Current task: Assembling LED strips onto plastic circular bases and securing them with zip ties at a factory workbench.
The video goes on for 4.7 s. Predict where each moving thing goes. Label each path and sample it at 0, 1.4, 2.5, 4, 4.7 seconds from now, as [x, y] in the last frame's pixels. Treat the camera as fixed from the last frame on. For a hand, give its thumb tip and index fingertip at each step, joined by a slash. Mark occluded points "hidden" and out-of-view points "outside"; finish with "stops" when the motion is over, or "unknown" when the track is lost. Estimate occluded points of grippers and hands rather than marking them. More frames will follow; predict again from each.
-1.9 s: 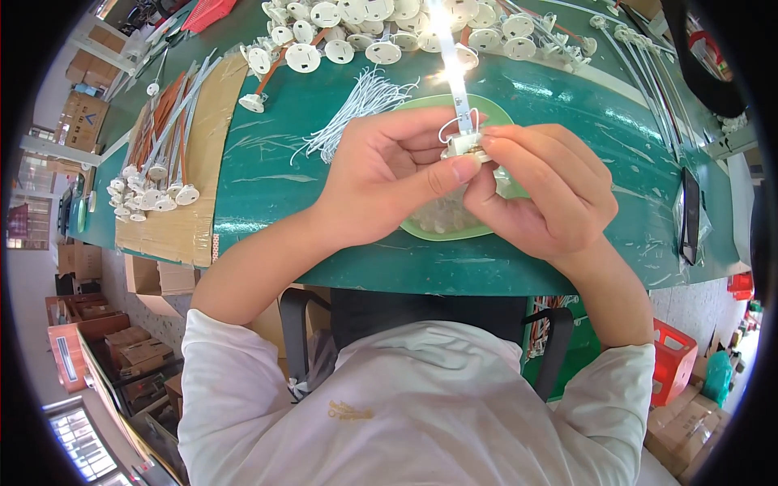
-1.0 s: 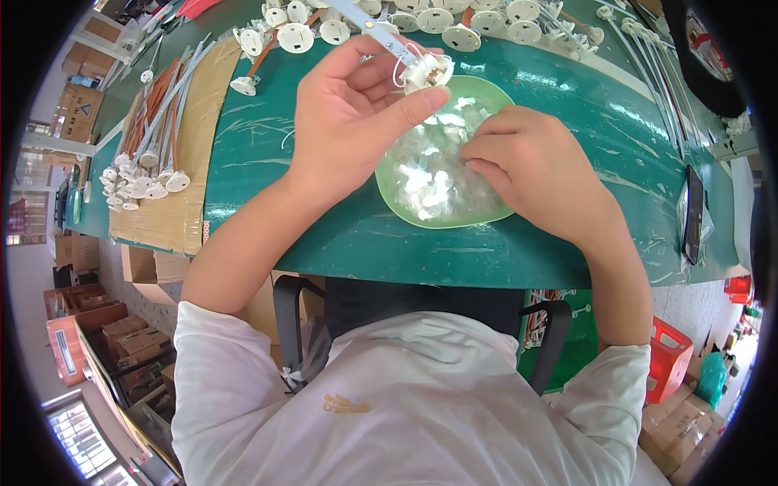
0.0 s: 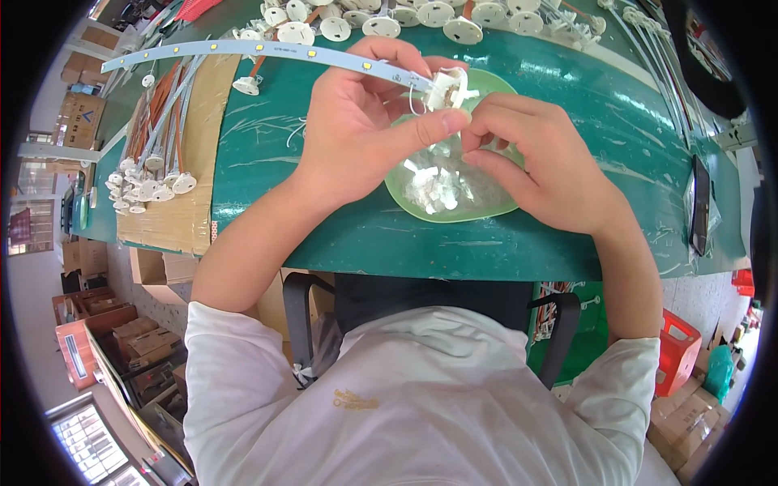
LED strip on round white base: [438, 87] [431, 104] [441, 117] [124, 171] hidden
left hand: [456, 121]/[427, 66] [439, 162]/[430, 56] [444, 178]/[441, 88] [123, 177]/[117, 178] outside
right hand: [479, 157]/[477, 144] [480, 143]/[472, 123] [490, 145]/[488, 135] [482, 118]/[486, 111] [469, 130]/[476, 121]

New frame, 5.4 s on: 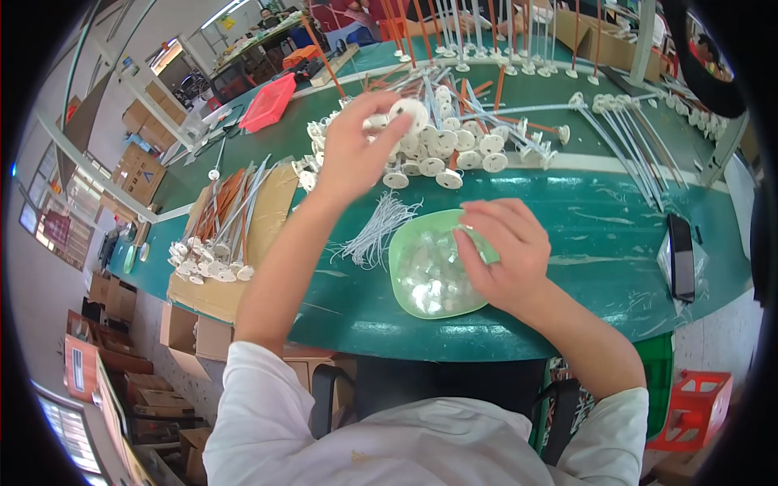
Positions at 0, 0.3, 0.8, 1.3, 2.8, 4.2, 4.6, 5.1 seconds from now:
LED strip on round white base: [407, 117] [455, 232] [447, 244] [450, 239] [447, 241] [448, 252] [447, 256] [451, 248]
left hand: [412, 127]/[410, 117] [439, 239]/[444, 219] [441, 259]/[428, 260] [439, 255]/[427, 256] [426, 246]/[441, 228] [456, 273]/[447, 213] [452, 272]/[446, 197] [453, 271]/[436, 198]
right hand: [460, 240]/[463, 228] [452, 242]/[458, 215] [457, 257]/[460, 242] [463, 248]/[460, 240] [462, 257]/[455, 257] [459, 246]/[453, 236] [466, 243]/[460, 237] [468, 237]/[465, 231]

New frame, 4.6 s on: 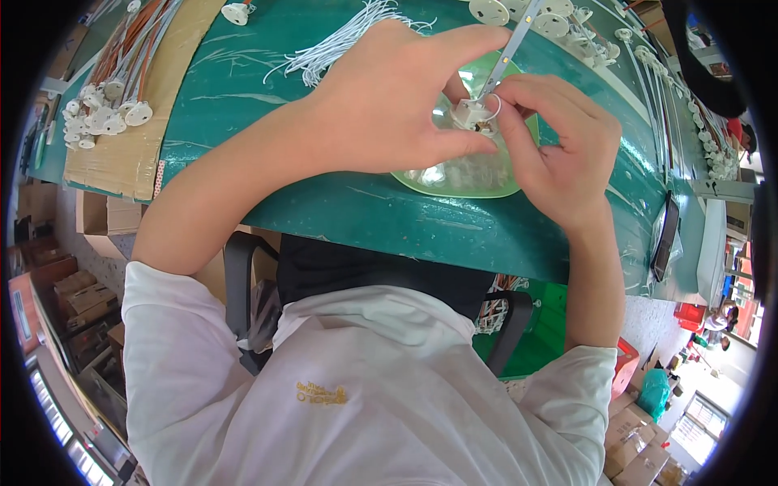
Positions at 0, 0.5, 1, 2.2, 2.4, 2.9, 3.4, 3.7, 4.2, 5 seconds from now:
LED strip on round white base: [475, 108] [485, 99] [492, 97] [506, 119] [506, 121] [509, 115] [504, 105] [512, 113] [515, 142] [463, 54]
left hand: [478, 135]/[516, 25] [483, 134]/[485, 23] [503, 142]/[552, 33] [516, 157]/[529, 41] [519, 160]/[529, 40] [502, 167]/[578, 91] [506, 144]/[534, 105] [511, 140]/[538, 111] [518, 165]/[543, 130] [461, 48]/[463, 71]
right hand: [505, 101]/[502, 89] [512, 94]/[513, 85] [542, 82]/[543, 71] [561, 78]/[524, 56] [561, 77]/[525, 58] [570, 84]/[535, 64] [568, 84]/[543, 64] [577, 88]/[557, 62] [573, 132]/[559, 83] [523, 90]/[555, 55]

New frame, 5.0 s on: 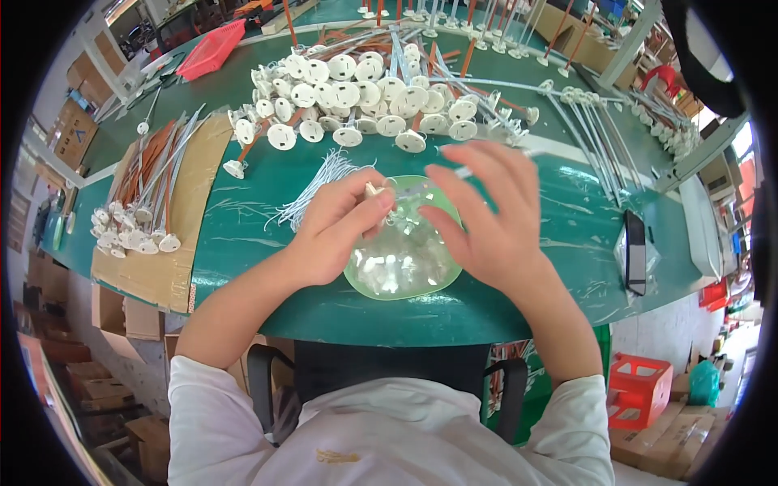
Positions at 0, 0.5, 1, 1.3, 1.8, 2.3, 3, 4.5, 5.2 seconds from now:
LED strip on round white base: [389, 194] [393, 222] [394, 276] [389, 278] [391, 291] [383, 271] [413, 253] [521, 308] [522, 320]
left hand: [384, 194]/[394, 205] [391, 207]/[399, 225] [386, 251]/[375, 262] [393, 242]/[372, 260] [397, 250]/[390, 233] [395, 231]/[403, 211] [435, 262]/[438, 242] [500, 348]/[516, 319] [508, 340]/[508, 310]
right hand: [438, 205]/[444, 176] [425, 233]/[417, 213] [422, 272]/[415, 266] [428, 273]/[410, 269] [422, 277]/[400, 274] [420, 275]/[411, 274] [469, 272]/[463, 267] [532, 312]/[535, 298] [532, 328]/[528, 323]

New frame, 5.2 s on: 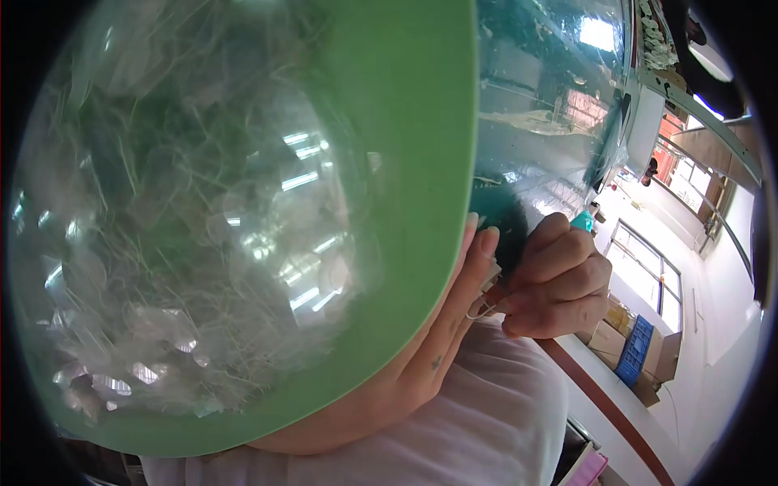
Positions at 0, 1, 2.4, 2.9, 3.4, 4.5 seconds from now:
LED strip on round white base: [489, 286] [447, 325] hidden hidden hidden hidden
left hand: [454, 307]/[458, 245] [424, 344]/[496, 318] unknown
right hand: [508, 317]/[507, 318] [476, 275]/[505, 262] unknown

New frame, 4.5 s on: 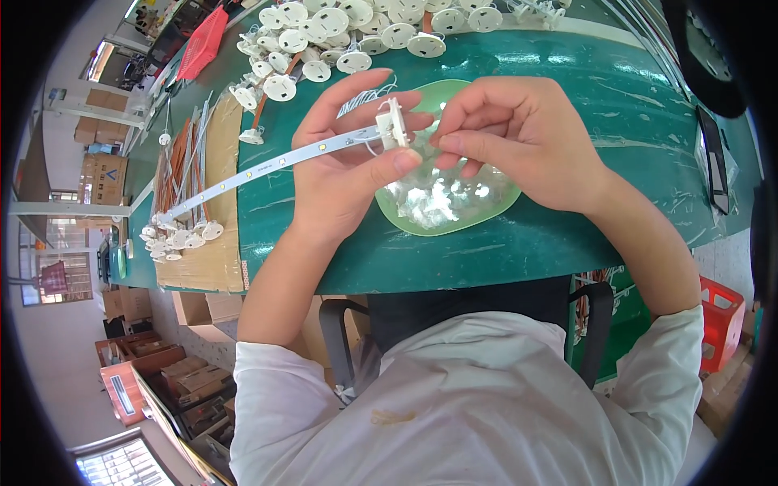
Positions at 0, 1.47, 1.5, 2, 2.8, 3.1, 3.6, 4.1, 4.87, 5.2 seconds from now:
LED strip on round white base: [388, 128] [401, 174] [403, 172] [404, 155] [161, 220] hidden hidden hidden hidden hidden
LED strip on round white base: hidden hidden hidden hidden hidden hidden outside [432, 55] [453, 118] [437, 151]
left hand: [414, 160]/[384, 71] [398, 264]/[410, 138] [400, 261]/[411, 137] [423, 210]/[414, 122] [160, 239]/[151, 236] [170, 213]/[166, 197] [408, 135]/[388, 131] outside [357, 169]/[367, 118] [426, 190]/[441, 93]
right hand: [450, 143]/[442, 141] [461, 206]/[453, 187] [463, 206]/[455, 186] [463, 194]/[454, 169] [460, 139]/[452, 131] [458, 142]/[451, 134] [469, 24]/[462, 2] [445, 67]/[438, 51] [467, 147]/[463, 126] [468, 173]/[470, 157]

